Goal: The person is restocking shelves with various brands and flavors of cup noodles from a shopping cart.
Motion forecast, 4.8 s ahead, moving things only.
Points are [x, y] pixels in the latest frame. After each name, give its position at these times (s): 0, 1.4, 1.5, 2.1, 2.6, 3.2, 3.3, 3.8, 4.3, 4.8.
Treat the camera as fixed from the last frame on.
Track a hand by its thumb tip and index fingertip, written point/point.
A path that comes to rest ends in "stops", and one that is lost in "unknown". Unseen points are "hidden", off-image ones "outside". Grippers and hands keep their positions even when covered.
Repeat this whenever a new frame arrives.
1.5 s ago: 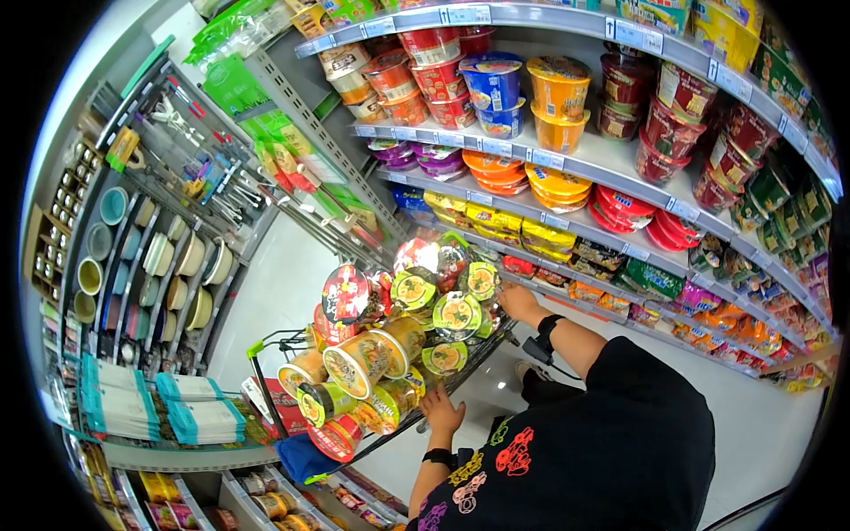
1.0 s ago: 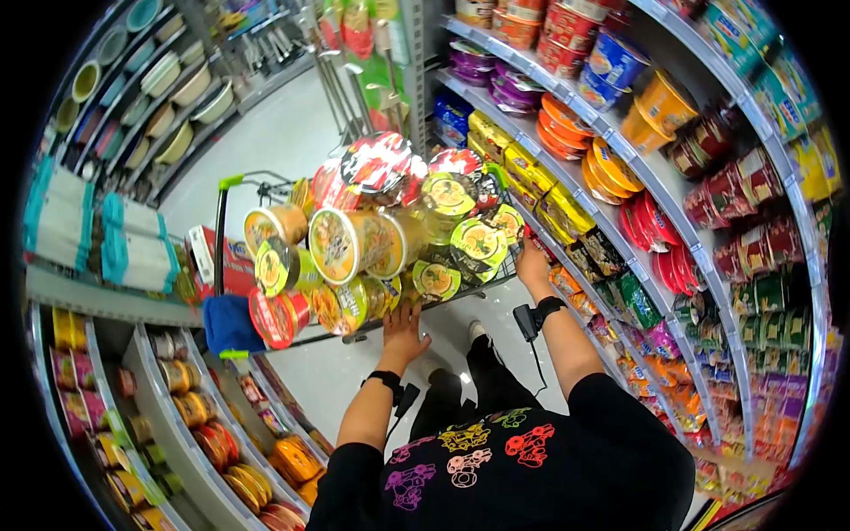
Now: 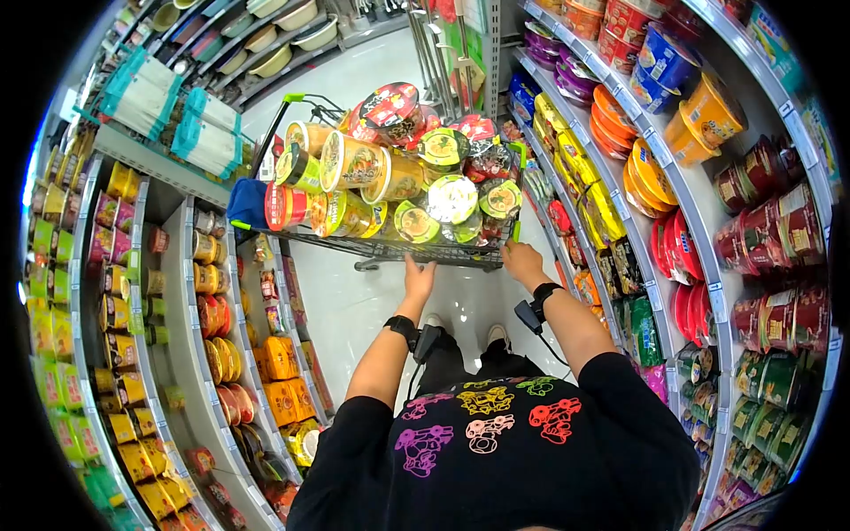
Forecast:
shopping cart with green trim: [392, 189] [394, 214] [389, 214] [382, 226] [373, 243] [373, 240] [372, 240] [360, 238] [384, 218] [414, 219]
left hand: [435, 262]/[406, 251] [374, 256]/[362, 272] [359, 257]/[355, 269] [250, 459]/[241, 308] [489, 512]/[488, 477] [465, 515]/[488, 474] [452, 524]/[482, 485] [225, 299]/[226, 278] [368, 333]/[378, 333] [410, 325]/[412, 323]
right hand: [504, 248]/[510, 249] [469, 351]/[468, 329] [464, 357]/[454, 337] [487, 280]/[492, 269] [475, 296]/[476, 291] [477, 295]/[478, 290] [477, 295]/[478, 289] [476, 295]/[477, 291] [488, 277]/[490, 276] [511, 286]/[524, 275]

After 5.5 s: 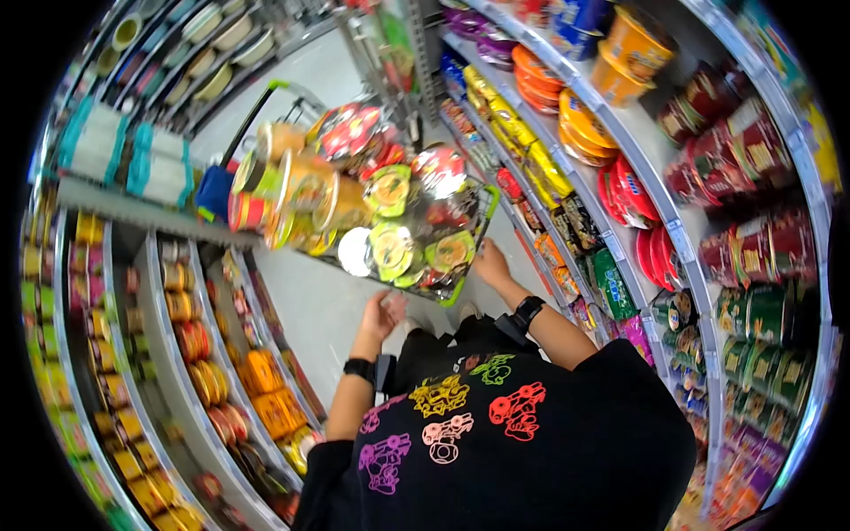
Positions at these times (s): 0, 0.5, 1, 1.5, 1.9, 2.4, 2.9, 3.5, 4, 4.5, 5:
shopping cart with green trim: [365, 199] [341, 200] [327, 215] [355, 217] [350, 228] [353, 292] [359, 227] stops
green and black noodle cup: [393, 252] [407, 246] [412, 243] [388, 271] [404, 279] [404, 279] [378, 419] [389, 450] [360, 429] [328, 387] [306, 361]
left hand: [385, 292]/[393, 290] [357, 270]/[372, 270] [369, 282]/[379, 279] [359, 296]/[372, 294] [354, 314]/[370, 308] [359, 378]/[354, 371] [397, 439]/[361, 432] [417, 472]/[376, 473] [386, 450]/[350, 448] [353, 411]/[323, 405] [310, 390]/[303, 361]
right hand: [476, 254]/[485, 236] [418, 273]/[421, 231] [400, 281]/[403, 257] [403, 310]/[414, 278] [419, 333]/[422, 318] [432, 385]/[412, 362] [413, 433]/[400, 405] [419, 458]/[407, 430] [393, 444]/[377, 410] [358, 408]/[351, 379] [312, 386]/[306, 360]

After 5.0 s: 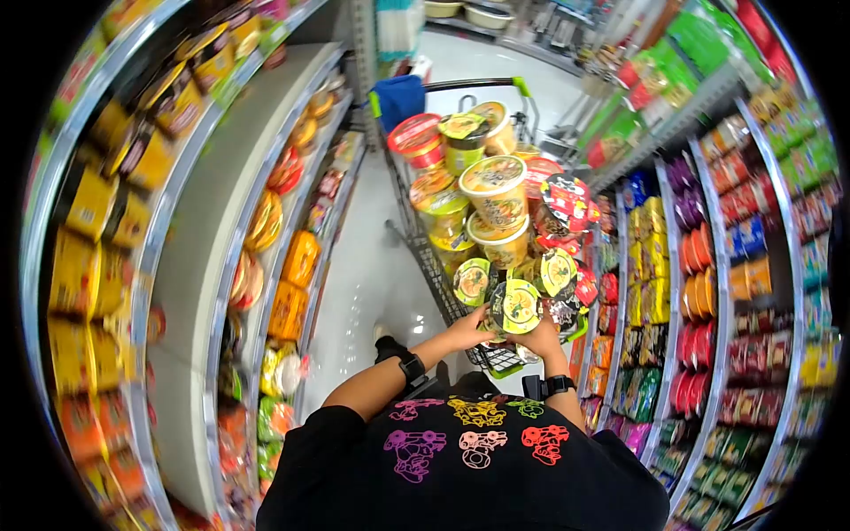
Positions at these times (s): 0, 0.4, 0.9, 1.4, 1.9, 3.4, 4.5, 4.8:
green and black noodle cup: [515, 308] [500, 284] [487, 166] [521, 161] [545, 148] [421, 85] [342, 103] [333, 65]
left hand: [497, 336]/[488, 303] [476, 315]/[485, 275] [462, 198]/[454, 161] [530, 137]/[519, 126] [541, 128]/[538, 122] [389, 70]/[397, 71] [333, 119]/[339, 66] [354, 85]/[313, 44]
right hand: [508, 334]/[517, 307] [491, 310]/[511, 283] [477, 209]/[491, 183] [524, 199]/[516, 189] [556, 182]/[534, 168] [456, 88]/[437, 94] [368, 87]/[358, 100] [372, 63]/[372, 59]

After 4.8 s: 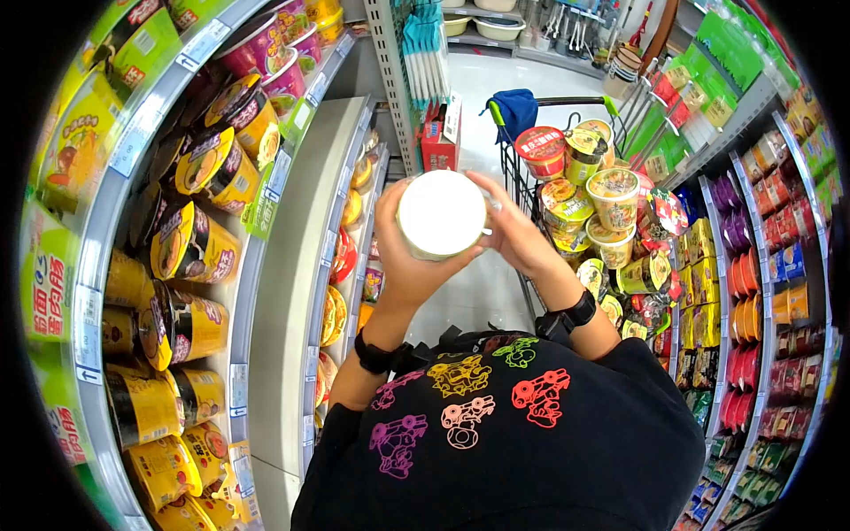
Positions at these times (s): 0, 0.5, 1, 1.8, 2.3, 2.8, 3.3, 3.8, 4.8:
green and black noodle cup: [442, 216] [469, 239] [477, 249] [446, 264] [332, 277] [283, 316] [285, 345] [277, 346] [277, 346]
left hand: [479, 247]/[405, 184] [483, 271]/[447, 199] [496, 286]/[454, 209] [454, 292]/[411, 228] [368, 336]/[304, 289] [296, 338]/[268, 323] [288, 359]/[276, 353] [320, 360]/[299, 359] [653, 280]/[655, 260]
right hand: [489, 204]/[471, 176] [498, 208]/[479, 185] [522, 210]/[477, 193] [465, 221]/[447, 222] [358, 283]/[350, 261] [301, 329]/[282, 292] [292, 340]/[275, 323] [350, 331]/[341, 298] [653, 299]/[681, 276]

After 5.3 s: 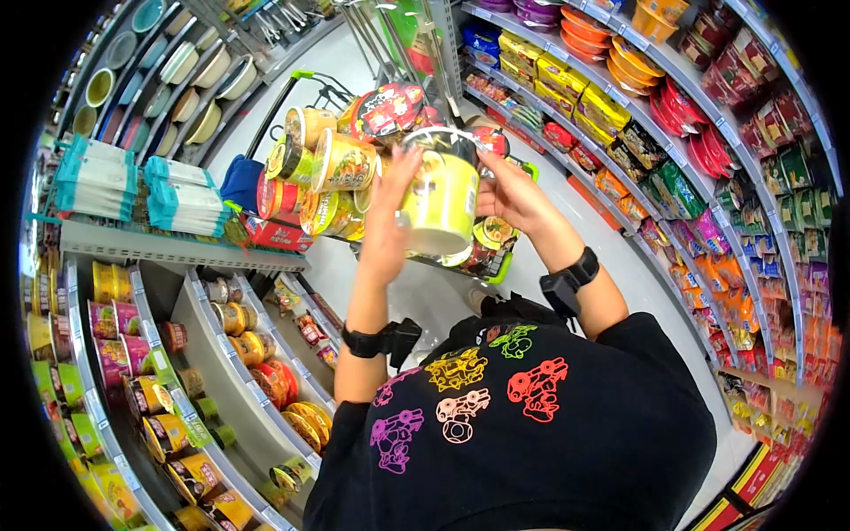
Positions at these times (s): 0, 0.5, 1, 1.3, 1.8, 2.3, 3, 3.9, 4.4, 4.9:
green and black noodle cup: [440, 192] [350, 284] [388, 370] [389, 364] [299, 365] [256, 438] [267, 449] stops
green and black noodle cup: [493, 231] [493, 231] [493, 231] [493, 231] [493, 231] hidden hidden [495, 227] [493, 219] [447, 207]
left hand: [406, 215]/[415, 156] [227, 300]/[323, 242] [306, 390]/[379, 370] [311, 382]/[376, 367] [261, 396]/[253, 375] [262, 463]/[259, 458] [260, 465]/[259, 467] [446, 248]/[433, 231] [482, 239]/[465, 207] [425, 277]/[411, 195]
right hand: [485, 152]/[462, 165] [396, 263]/[376, 292] [402, 385]/[366, 361] [405, 373]/[370, 348] [295, 363]/[285, 354] [265, 456]/[231, 446] [272, 459]/[244, 450] [466, 249]/[483, 212] [492, 240]/[509, 195] [467, 152]/[427, 166]

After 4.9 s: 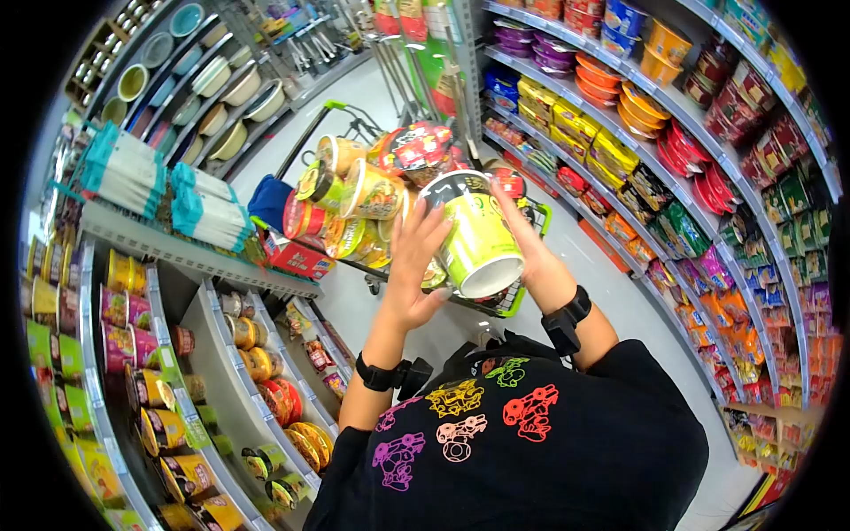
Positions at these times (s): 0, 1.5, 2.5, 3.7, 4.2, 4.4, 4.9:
green and black noodle cup: [473, 235] [250, 406] [242, 413] [237, 421] stops
left hand: [456, 288]/[446, 218] [237, 438]/[233, 417] [241, 425]/[251, 423] [314, 358]/[314, 349] [451, 264]/[437, 249] [467, 277]/[445, 278] [467, 288]/[455, 288]
right hand: [493, 186]/[458, 196] [248, 402]/[239, 373] [232, 412]/[228, 412] [318, 330]/[313, 325] [481, 259]/[496, 255] [471, 273]/[486, 261] [481, 274]/[482, 261]

